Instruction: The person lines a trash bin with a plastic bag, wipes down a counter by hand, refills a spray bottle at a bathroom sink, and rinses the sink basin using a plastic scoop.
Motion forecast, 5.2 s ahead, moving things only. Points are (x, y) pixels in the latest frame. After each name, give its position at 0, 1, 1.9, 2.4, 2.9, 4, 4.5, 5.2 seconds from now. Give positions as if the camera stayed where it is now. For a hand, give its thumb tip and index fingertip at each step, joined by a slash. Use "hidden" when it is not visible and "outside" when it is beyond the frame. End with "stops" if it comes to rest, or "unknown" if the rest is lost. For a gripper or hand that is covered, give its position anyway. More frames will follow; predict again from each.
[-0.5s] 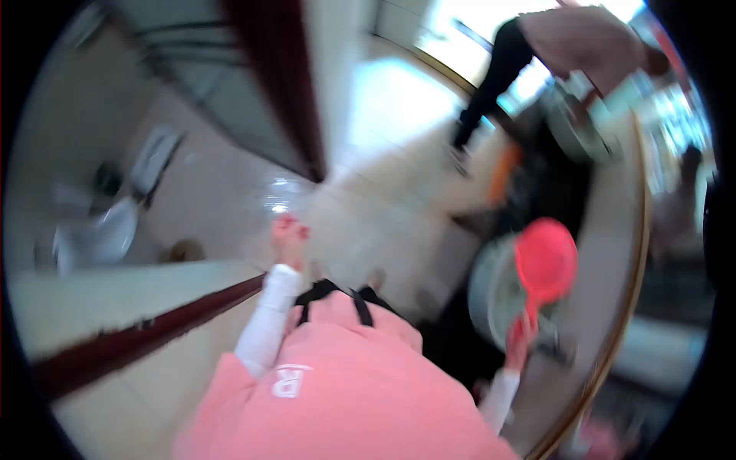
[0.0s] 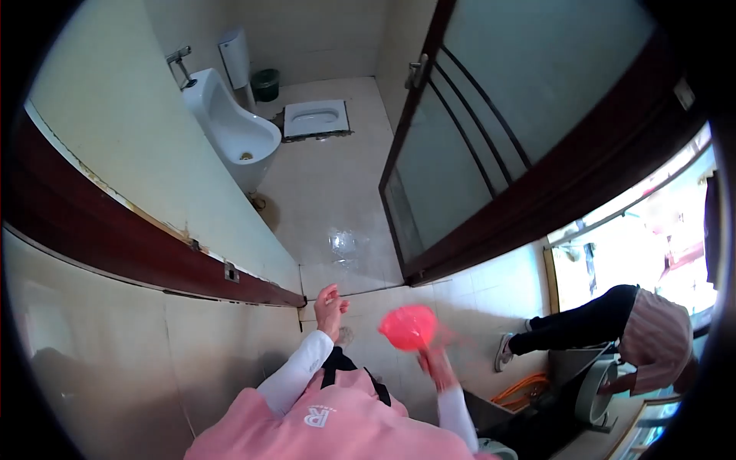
red plastic water scoop: (409, 329) (489, 350) outside outside outside (448, 305) (425, 269) (563, 407)
left hand: (340, 299)/(337, 287) (383, 279)/(378, 265) (460, 339)/(464, 325) (446, 341)/(449, 325) (382, 336)/(380, 323) (292, 350)/(283, 341) (295, 336)/(287, 328) (428, 355)/(429, 344)
right hand: (425, 338)/(424, 349) (475, 393)/(473, 390) outside outside outside (443, 339)/(442, 340) (389, 310)/(389, 307) (479, 392)/(489, 387)

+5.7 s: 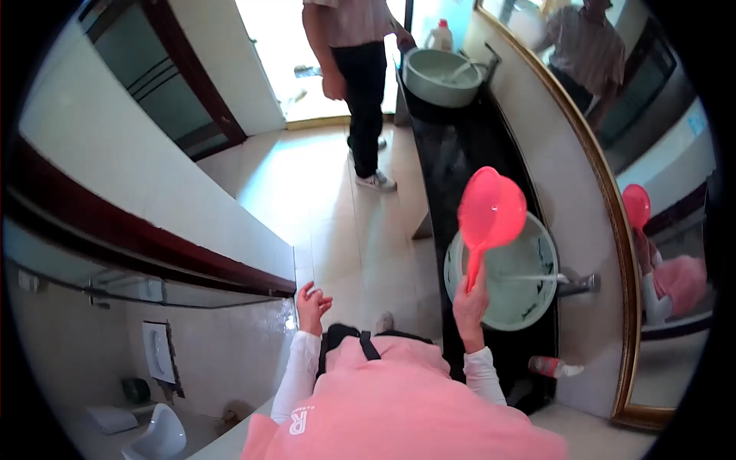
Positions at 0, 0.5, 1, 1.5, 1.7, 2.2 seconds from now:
red plastic water scoop: (490, 214) (511, 247) (495, 273) (472, 211) (460, 184) (425, 119)
left hand: (318, 292)/(311, 283) (311, 233)/(308, 227) (272, 180)/(268, 180) (248, 167)/(244, 170) (231, 169)/(232, 170) (257, 111)/(258, 114)
right hand: (465, 279)/(482, 257) (483, 291)/(497, 280) (471, 291)/(489, 288) (394, 218)/(398, 220) (356, 150)/(358, 154) (335, 151)/(337, 155)

